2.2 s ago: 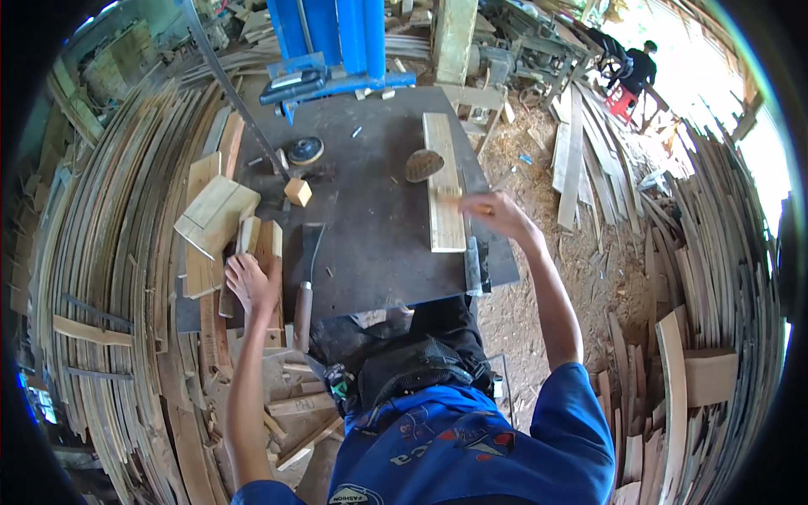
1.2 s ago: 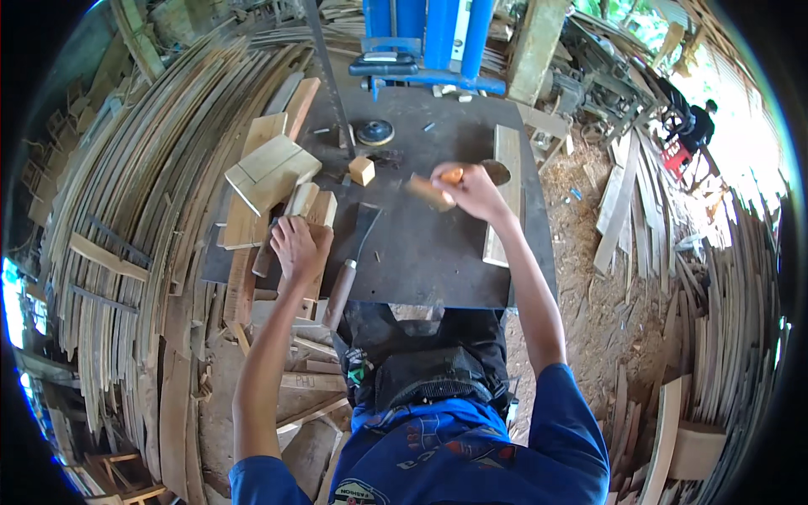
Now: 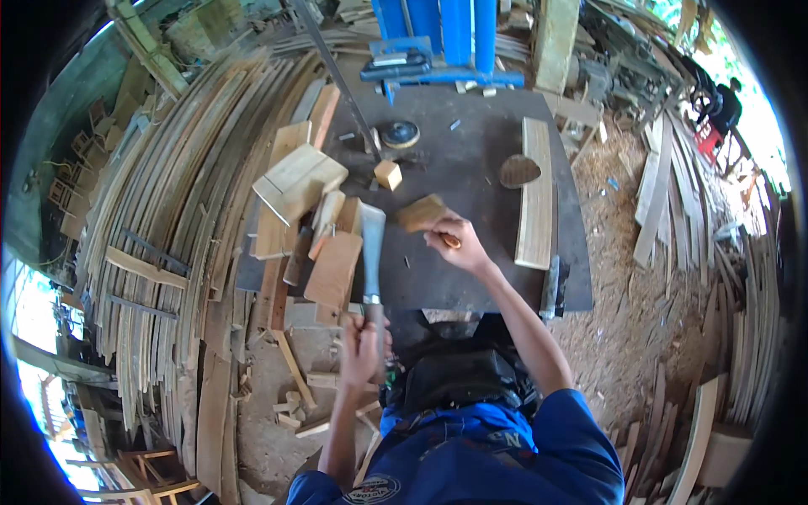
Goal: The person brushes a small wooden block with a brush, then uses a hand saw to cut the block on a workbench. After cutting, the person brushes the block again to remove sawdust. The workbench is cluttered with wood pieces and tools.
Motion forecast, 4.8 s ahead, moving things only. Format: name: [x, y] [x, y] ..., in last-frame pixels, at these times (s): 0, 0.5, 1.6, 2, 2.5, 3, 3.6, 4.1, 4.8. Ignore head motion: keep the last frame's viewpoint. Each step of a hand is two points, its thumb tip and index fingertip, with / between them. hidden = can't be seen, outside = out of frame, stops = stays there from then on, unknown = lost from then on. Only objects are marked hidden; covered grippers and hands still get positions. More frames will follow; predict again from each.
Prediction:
wide paintbrush with orange handle: [428, 218] [415, 227] [481, 325] [516, 344] [591, 319] [550, 256] [579, 137] [539, 150] [547, 95]
broad knife with wooden handle: [371, 290] [295, 308] [395, 256] stops
long pale wooden plank: [537, 192] [537, 192] [537, 192] [537, 192] [538, 181] [519, 160] [507, 140] [490, 139] [491, 133]
hand saw with grey wrapped handle: [554, 259] [554, 259] [554, 259] [554, 259] [524, 233] [512, 200] [510, 175] [501, 172] [502, 173]
left hand: [369, 321]/[365, 322] [308, 351]/[292, 355] [390, 283]/[377, 279] [530, 274]/[524, 252] [519, 251]/[514, 228] [505, 212]/[488, 195] [506, 193]/[487, 182] [500, 193]/[484, 187] [501, 199]/[484, 191]
right hand: [430, 236]/[431, 237] [394, 231]/[410, 245] [474, 328]/[480, 335] [495, 350]/[488, 348] [605, 319]/[597, 318] [578, 235]/[573, 242] [571, 139]/[573, 138] [557, 119]/[559, 125] [555, 94]/[551, 100]

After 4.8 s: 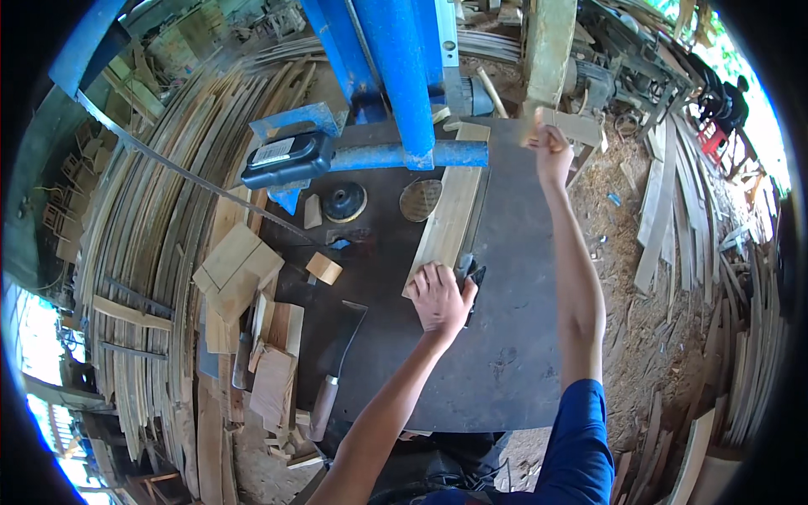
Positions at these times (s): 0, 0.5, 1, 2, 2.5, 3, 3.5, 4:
wide paintbrush with orange handle: [537, 130] [506, 332] [457, 479] [523, 249] [510, 412] [513, 427] [398, 432] [555, 394]
long pale wooden plank: [452, 206] [453, 213] [475, 182] stops
hand saw with grey wrapped handle: [470, 250] [472, 251] [478, 244] [386, 365] [450, 234] [472, 213] [455, 214] [473, 211]
left hand: [469, 280]/[446, 272] [471, 272]/[450, 268] [484, 293]/[476, 279] [374, 423]/[358, 420] [446, 281]/[421, 264] [465, 243]/[439, 231] [450, 236]/[427, 229] [344, 409]/[355, 407]
right hand: [547, 128]/[542, 135] [520, 368]/[514, 362] outside/[497, 504] [560, 242]/[561, 243] [548, 418]/[545, 414] [532, 447]/[533, 440] [416, 464]/[414, 454] [543, 417]/[540, 410]

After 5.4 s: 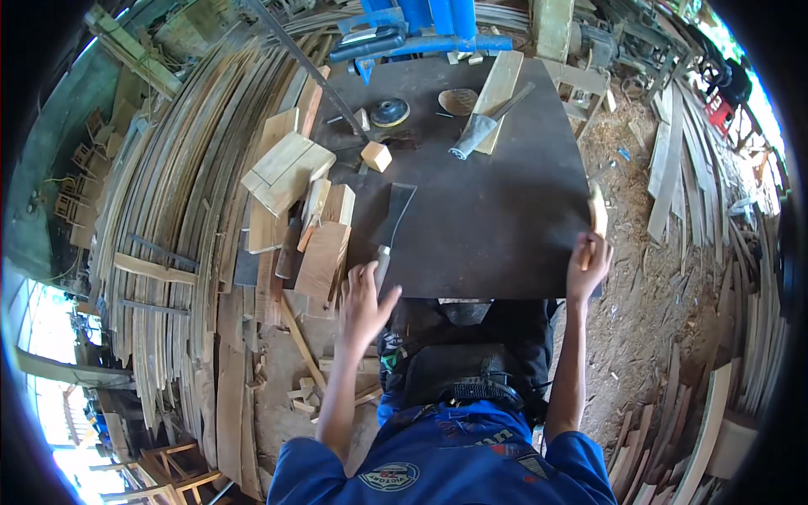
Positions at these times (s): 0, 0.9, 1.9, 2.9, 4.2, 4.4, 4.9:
wide paintbrush with orange handle: [596, 221] [470, 287] [510, 194] [516, 236] [394, 309] [476, 230] [636, 270]
broad knife with wooden handle: [386, 245] [425, 171] [437, 126] stops
left hand: [398, 283]/[379, 255] [411, 211]/[397, 199] [397, 258]/[393, 251] [517, 331]/[528, 321] [488, 307]/[490, 295] [492, 311]/[497, 297] [492, 309]/[494, 301]
right hand: [579, 237]/[584, 236] [495, 325]/[492, 310] [530, 177]/[525, 179] [564, 231]/[558, 236] [419, 291]/[413, 293] [487, 271]/[482, 263] [631, 256]/[626, 274]

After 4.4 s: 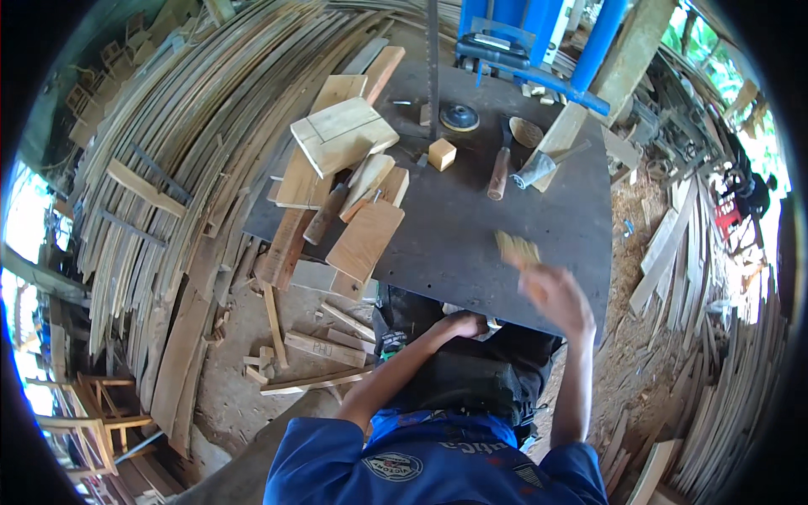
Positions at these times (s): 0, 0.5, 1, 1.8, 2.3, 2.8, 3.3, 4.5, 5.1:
wide paintbrush with orange handle: [523, 256] [633, 328] [595, 328] [554, 277] [544, 263] [540, 252] [549, 258] stops
hand saw with grey wrapped handle: [554, 160] [554, 160] [554, 160] [554, 160] [554, 160] [540, 150] [557, 296] [564, 249] [490, 262]
small wooden block: [442, 154] [442, 154] [442, 154] [442, 154] [442, 154] [442, 154] [442, 154] [470, 218] [484, 263]
left hand: [487, 333]/[493, 320] [486, 330]/[487, 324] [487, 335]/[483, 331] [384, 294]/[386, 279] [418, 252]/[416, 239] [535, 178]/[525, 156] [509, 352]/[512, 331] [467, 230]/[463, 201] [476, 276]/[471, 248]
right hand: [521, 295]/[519, 287] [632, 315]/[622, 329] [631, 318]/[610, 331] [570, 320]/[568, 311] [534, 319]/[545, 304] [534, 311]/[544, 292] [514, 315]/[491, 313] [533, 282]/[532, 269] [497, 324]/[506, 305]

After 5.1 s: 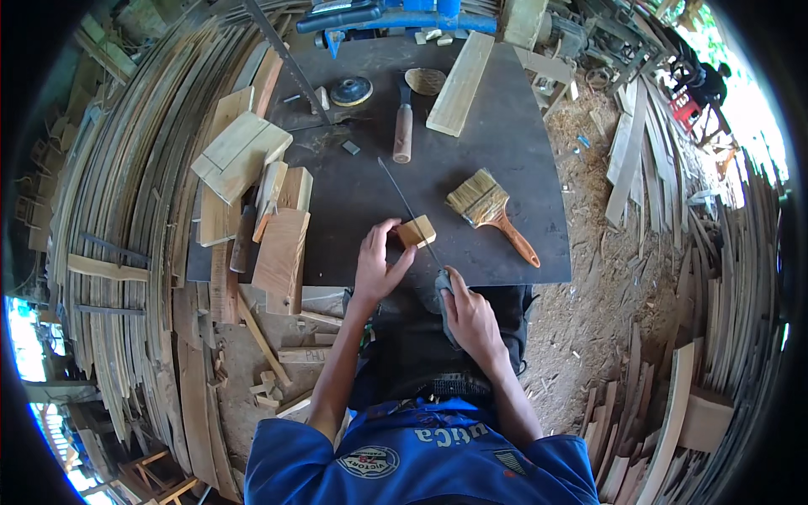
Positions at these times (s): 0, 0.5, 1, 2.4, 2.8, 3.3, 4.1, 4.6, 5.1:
hand saw with grey wrapped handle: [419, 230] [420, 230] [420, 234] [426, 245] [413, 218] [405, 210] [401, 206] [464, 267] [438, 265]
right hand: [447, 293]/[452, 270] [447, 300]/[453, 270] [452, 302]/[456, 273] [467, 313]/[469, 286] [448, 289]/[454, 271] [447, 281]/[453, 269] [446, 277]/[451, 263] [496, 341]/[501, 312] [478, 335]/[473, 299]

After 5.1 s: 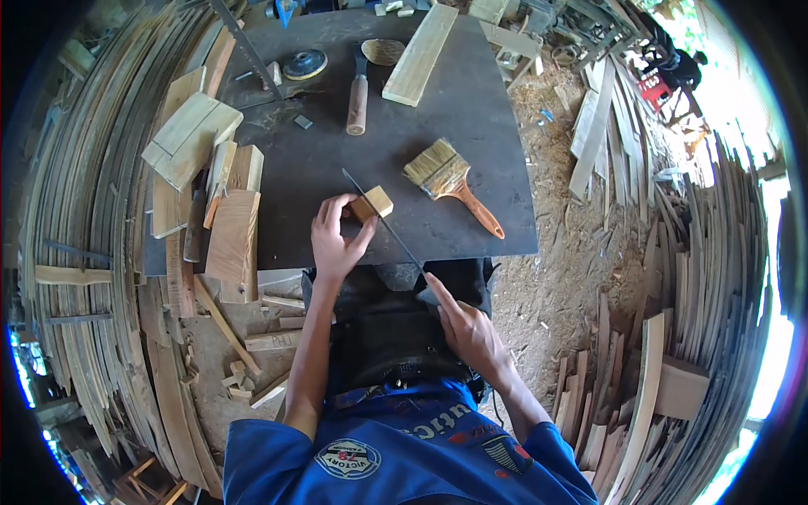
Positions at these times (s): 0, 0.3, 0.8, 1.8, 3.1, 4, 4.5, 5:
hand saw with grey wrapped handle: [396, 240] [401, 239] [397, 238] [391, 227] [411, 234] [380, 204] [384, 216] [383, 220]
right hand: [443, 312]/[436, 275] [444, 313]/[438, 275] [443, 318]/[435, 277] [435, 302]/[427, 260] [455, 323]/[437, 308] [419, 271]/[427, 253] [421, 283]/[427, 257] [417, 285]/[421, 263]

